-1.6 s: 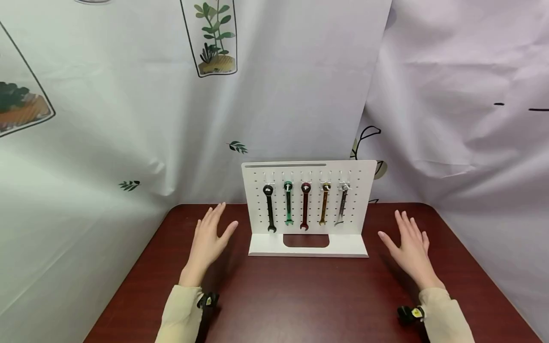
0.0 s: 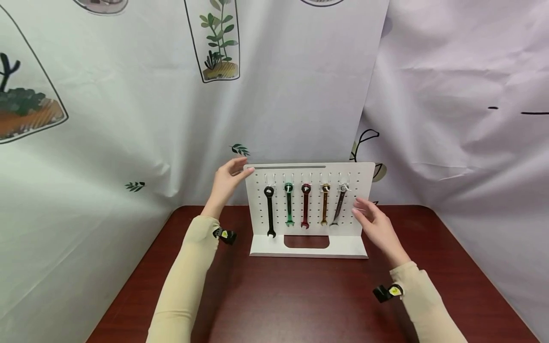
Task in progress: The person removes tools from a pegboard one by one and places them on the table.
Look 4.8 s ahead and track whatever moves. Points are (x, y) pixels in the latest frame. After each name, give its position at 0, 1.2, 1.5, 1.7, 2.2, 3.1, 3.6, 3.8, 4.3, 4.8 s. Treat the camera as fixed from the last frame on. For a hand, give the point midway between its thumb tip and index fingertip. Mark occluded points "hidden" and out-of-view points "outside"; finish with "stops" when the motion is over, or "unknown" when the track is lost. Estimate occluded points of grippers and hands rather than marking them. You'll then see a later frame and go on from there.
silver wrench: (339, 205) (341, 205) (340, 206) (341, 206) (342, 210) (344, 212) (350, 214) (352, 215) (369, 215) (384, 220)
right hand: (354, 205) (341, 204) (338, 207) (337, 208) (338, 207) (341, 206) (346, 210) (348, 210) (366, 211) (379, 215)

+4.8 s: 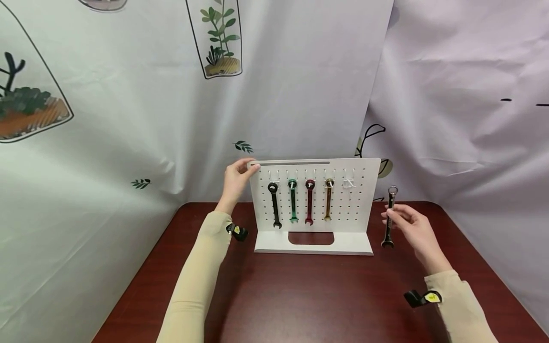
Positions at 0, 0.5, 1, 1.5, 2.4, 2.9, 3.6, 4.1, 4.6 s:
silver wrench: (389, 217) (386, 232) (385, 241) (385, 246) (384, 257) (383, 258) (379, 260) stops
right hand: (385, 213) (382, 225) (381, 234) (380, 238) (379, 250) stops

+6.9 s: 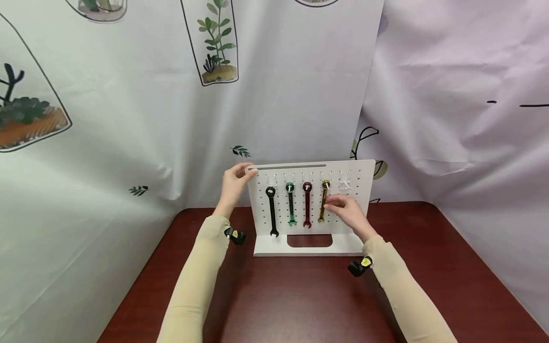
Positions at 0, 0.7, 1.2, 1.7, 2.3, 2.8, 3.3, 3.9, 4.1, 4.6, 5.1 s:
gold wrench: (323, 202) (323, 205) (326, 206) (327, 209) (330, 212) (349, 208) (381, 205) (395, 220) (396, 230) (393, 249) (392, 257)
right hand: (322, 204) (321, 199) (322, 197) (324, 203) (326, 207) (347, 203) (379, 200) (392, 214) (394, 222) (390, 241) (388, 250)

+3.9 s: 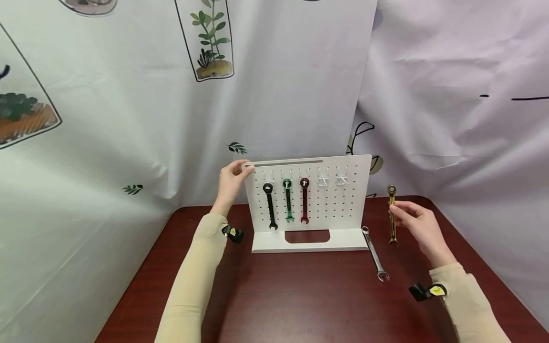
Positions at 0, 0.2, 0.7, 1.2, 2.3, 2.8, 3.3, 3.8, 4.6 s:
gold wrench: (392, 214) (393, 225) (390, 243) (389, 251) (388, 256) stops
right hand: (389, 208) (391, 216) (387, 235) (385, 244) (381, 249) stops

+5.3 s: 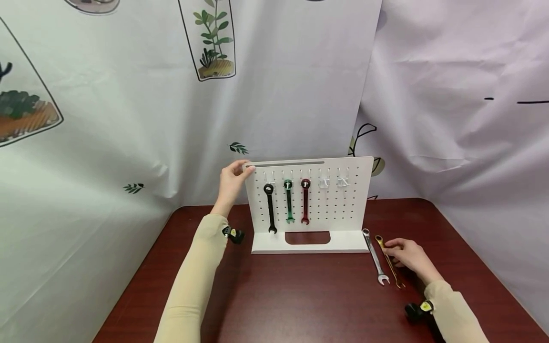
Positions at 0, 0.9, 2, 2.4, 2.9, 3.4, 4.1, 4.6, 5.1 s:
right hand: (385, 251) (375, 240) (352, 230) (346, 224) (334, 215) (320, 212) (308, 203) (302, 196) (300, 196)

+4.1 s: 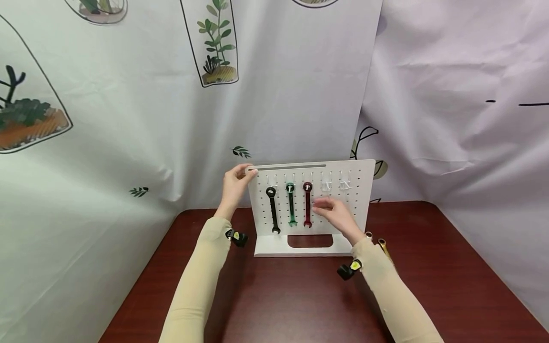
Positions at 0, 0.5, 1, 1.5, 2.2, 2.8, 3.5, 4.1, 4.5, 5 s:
red wrench: (307, 205) (308, 205) (307, 205) (309, 206) (310, 209) (310, 209) (308, 211) (310, 213) (321, 209) (339, 205)
right hand: (310, 206) (304, 199) (302, 199) (305, 204) (307, 206) (306, 204) (304, 207) (306, 208) (317, 205) (337, 201)

